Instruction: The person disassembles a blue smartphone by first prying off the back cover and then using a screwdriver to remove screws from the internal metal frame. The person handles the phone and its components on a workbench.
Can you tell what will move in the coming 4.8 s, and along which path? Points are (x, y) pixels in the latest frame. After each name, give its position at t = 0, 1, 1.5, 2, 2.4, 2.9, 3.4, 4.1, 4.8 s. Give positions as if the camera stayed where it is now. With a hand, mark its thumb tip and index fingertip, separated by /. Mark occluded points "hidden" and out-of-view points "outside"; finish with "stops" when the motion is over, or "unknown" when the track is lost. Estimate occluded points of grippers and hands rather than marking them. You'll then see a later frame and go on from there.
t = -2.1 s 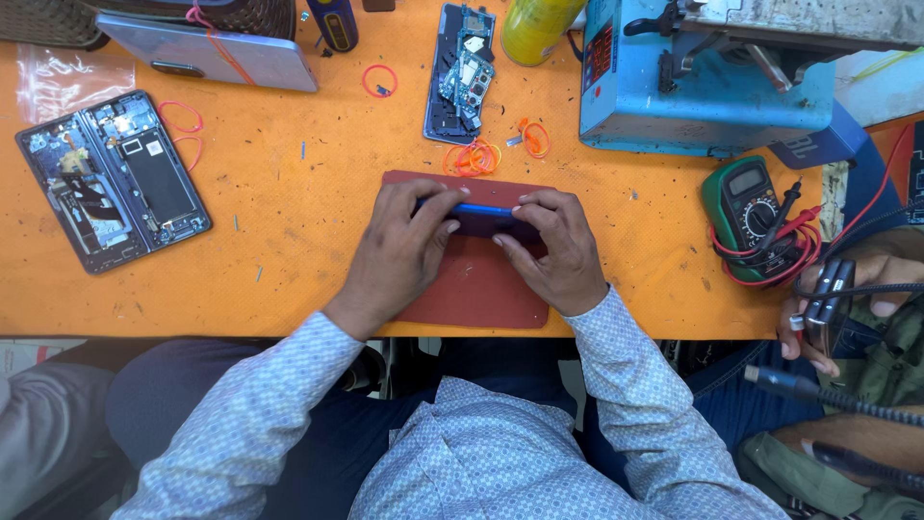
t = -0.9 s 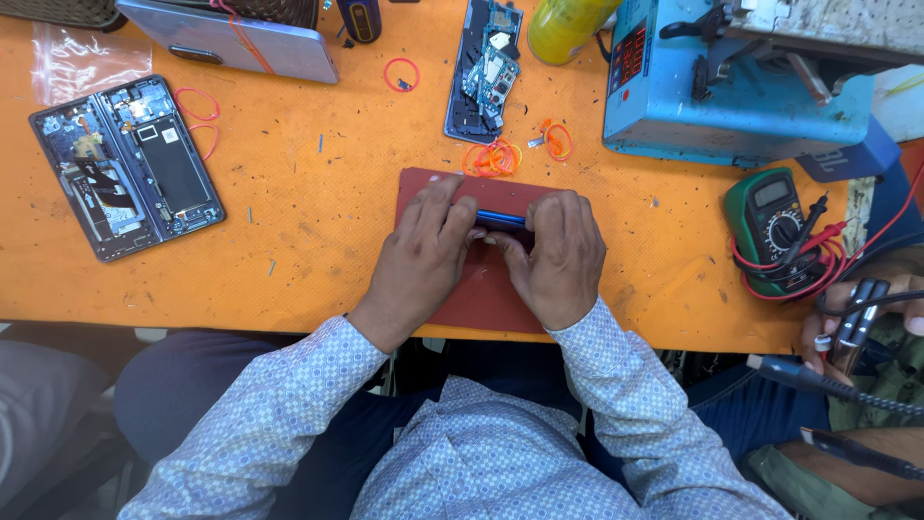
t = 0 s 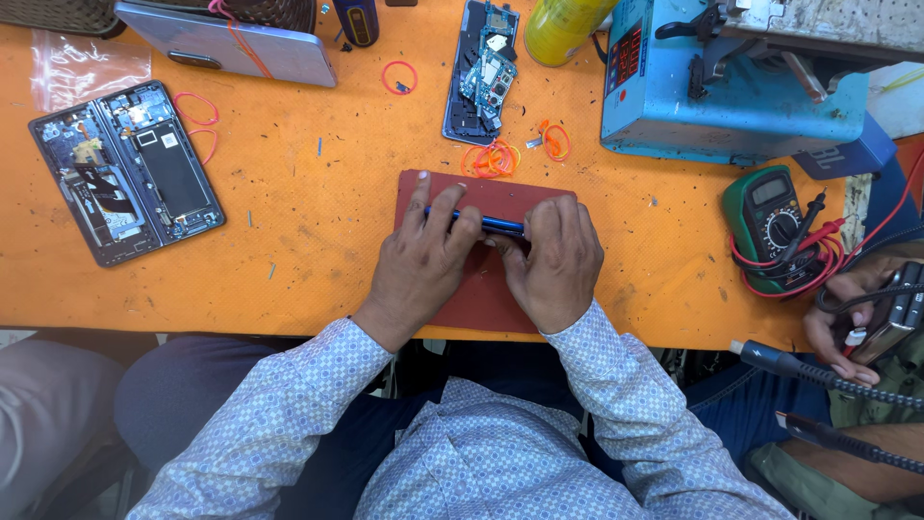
blue smartphone body: (491, 227) (491, 202) (500, 248) (502, 241) (503, 243) (495, 245) (495, 248) (493, 251) (441, 224)
left hand: (470, 235)/(468, 211) (471, 230)/(452, 202) (452, 237)/(452, 206) (415, 187)/(434, 202) (444, 244)/(454, 218) (460, 254)/(459, 203) (458, 252)/(457, 223) (455, 253)/(453, 225) (462, 259)/(447, 170)
right hand: (500, 239)/(532, 230) (483, 222)/(533, 201) (462, 296)/(459, 214) (444, 286)/(445, 207) (455, 281)/(447, 195) (498, 288)/(501, 207) (502, 286)/(508, 213) (506, 289)/(508, 217) (463, 284)/(485, 203)

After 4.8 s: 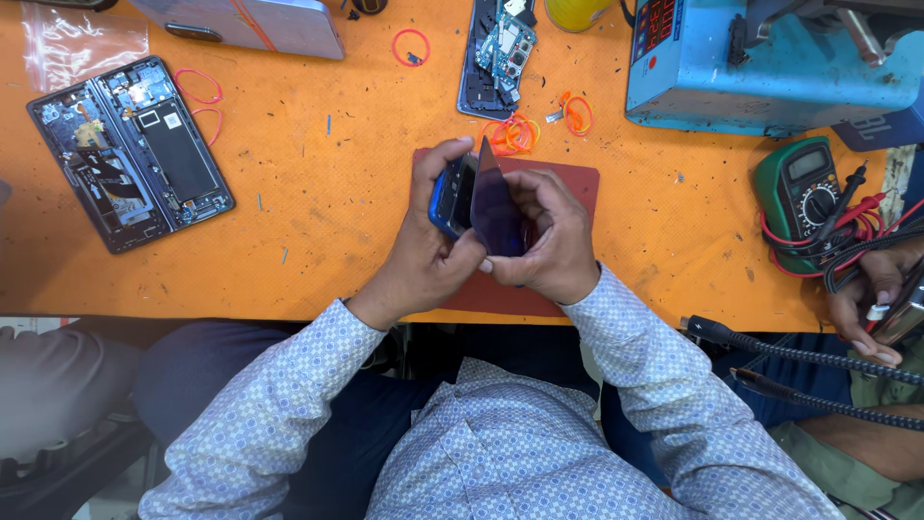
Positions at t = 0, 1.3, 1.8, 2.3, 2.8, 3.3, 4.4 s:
blue smartphone body: (456, 199) (484, 234) (481, 241) (474, 232) (461, 230) (481, 236) (482, 228)
blue phone back cover: (495, 205) (511, 240) (517, 249) (528, 247) (507, 230) (552, 237) (491, 227)
left hand: (478, 235)/(463, 142) (495, 266)/(498, 157) (500, 263)/(494, 185) (500, 264)/(472, 182) (497, 267)/(488, 184) (505, 277)/(497, 188) (466, 269)/(475, 182)
right hand: (479, 262)/(502, 178) (504, 272)/(516, 177) (490, 275)/(504, 179) (494, 272)/(529, 194) (502, 279)/(514, 180) (511, 281)/(530, 196) (522, 271)/(495, 170)

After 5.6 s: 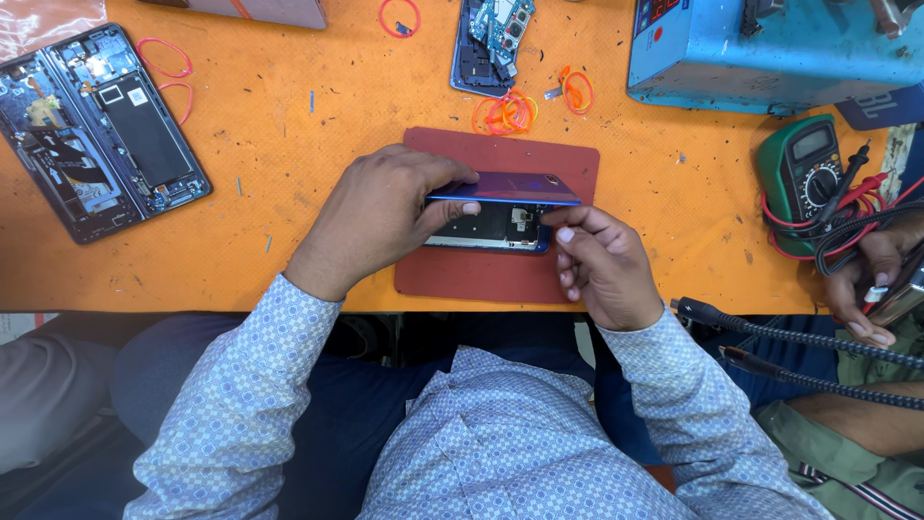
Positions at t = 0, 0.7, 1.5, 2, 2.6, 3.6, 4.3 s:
blue smartphone body: (476, 228) (475, 229) (475, 229) (475, 229) (482, 227) (469, 223) (487, 195)
blue phone back cover: (500, 189) (499, 188) (499, 187) (488, 200) (485, 208) (485, 205) (489, 191)
left hand: (463, 212)/(464, 178) (447, 205)/(459, 177) (433, 205)/(452, 178) (410, 224)/(442, 191) (458, 258)/(474, 174) (460, 235)/(421, 154) (488, 223)/(459, 158)
right hand: (566, 234)/(551, 226) (524, 192)/(552, 170) (577, 176)/(585, 174) (536, 241)/(519, 182) (514, 260)/(498, 155) (488, 264)/(532, 158) (498, 243)/(515, 177)

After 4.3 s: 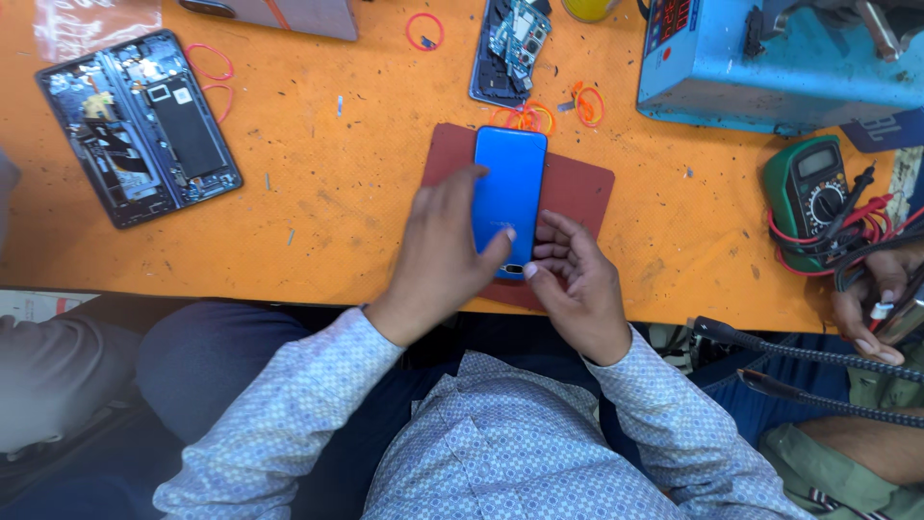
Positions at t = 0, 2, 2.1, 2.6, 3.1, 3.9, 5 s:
blue smartphone body: (505, 207) hidden (516, 226) (532, 212) (530, 209) (532, 206) (537, 203)
blue phone back cover: (507, 202) (512, 252) (517, 222) (533, 208) (530, 204) (529, 203) (537, 196)
small dark precision screwdriver: hidden hidden outside (627, 142) (619, 193) (618, 181) (630, 185)
left hand: (504, 234)/(478, 170) (513, 268)/(515, 207) (508, 266)/(519, 204) (505, 269)/(514, 202) (503, 270)/(512, 207) (506, 269)/(511, 217) (517, 256)/(518, 191)
right hand: (513, 254)/(532, 189) outside outside (669, 53)/(630, 59) (585, 195)/(595, 175) (597, 188)/(594, 191) (587, 180)/(590, 163)

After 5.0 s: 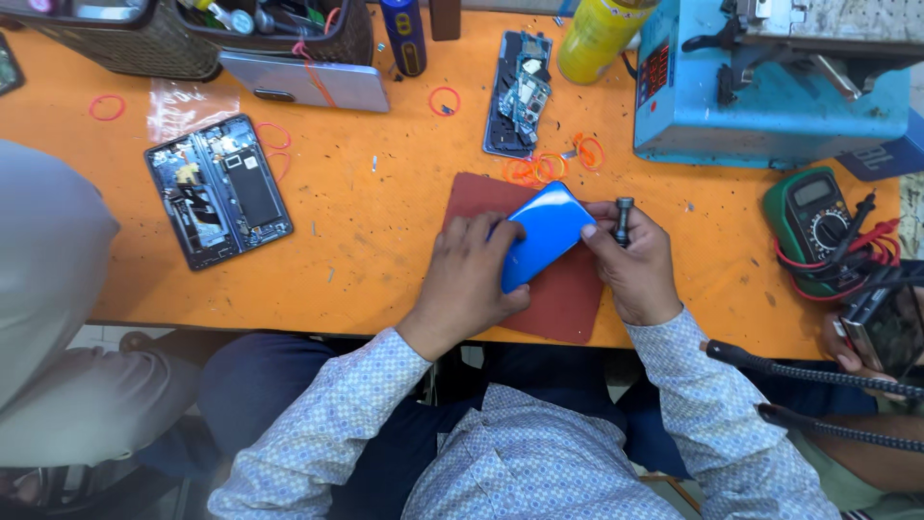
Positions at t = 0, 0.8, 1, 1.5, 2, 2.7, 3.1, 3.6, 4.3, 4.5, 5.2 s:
blue smartphone body: (534, 243) (532, 244) (531, 244) (520, 247) (516, 238) (512, 232) (514, 235) (529, 239) (509, 236) stops
small dark precision screwdriver: (622, 224) (599, 278) (590, 272) (573, 275) (584, 268) (584, 281) (584, 281) (579, 276) (584, 282) (578, 285) (572, 284)
left hand: (518, 291)/(516, 231) (512, 287)/(513, 222) (513, 285)/(510, 222) (511, 282)/(511, 224) (508, 264)/(494, 211) (478, 258)/(511, 240) (484, 247)/(508, 241) (506, 310)/(496, 224) (490, 295)/(491, 230) (490, 296)/(488, 232) (485, 289)/(481, 236)
right hand: (582, 220)/(584, 204) (594, 263)/(577, 266) (587, 255)/(573, 251) (573, 241)/(554, 239) (555, 239)/(567, 244) (562, 246)/(561, 253) (563, 246)/(571, 254) (561, 239)/(564, 250) (589, 267)/(568, 269) (561, 281)/(564, 266) (557, 277)/(591, 247)

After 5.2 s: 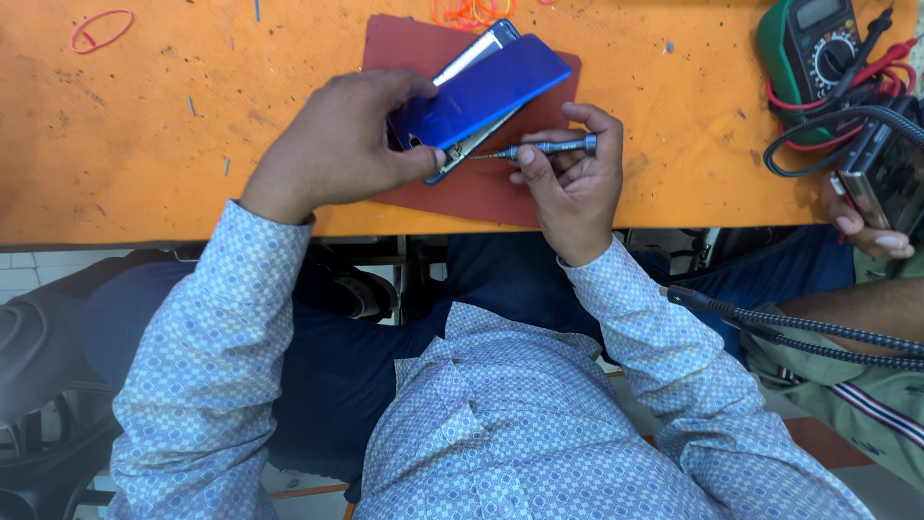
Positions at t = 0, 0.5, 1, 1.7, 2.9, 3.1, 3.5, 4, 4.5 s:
small dark precision screwdriver: (540, 149) (538, 141) (510, 146) (489, 142) (485, 126) (460, 141) (469, 141) (474, 140) (496, 149)
right hand: (522, 140)/(564, 98) (518, 135)/(557, 103) (480, 145)/(518, 90) (458, 156)/(468, 97) (458, 155)/(500, 143) (456, 160)/(456, 147) (460, 167)/(454, 151) (477, 161)/(461, 141) (494, 167)/(490, 142)

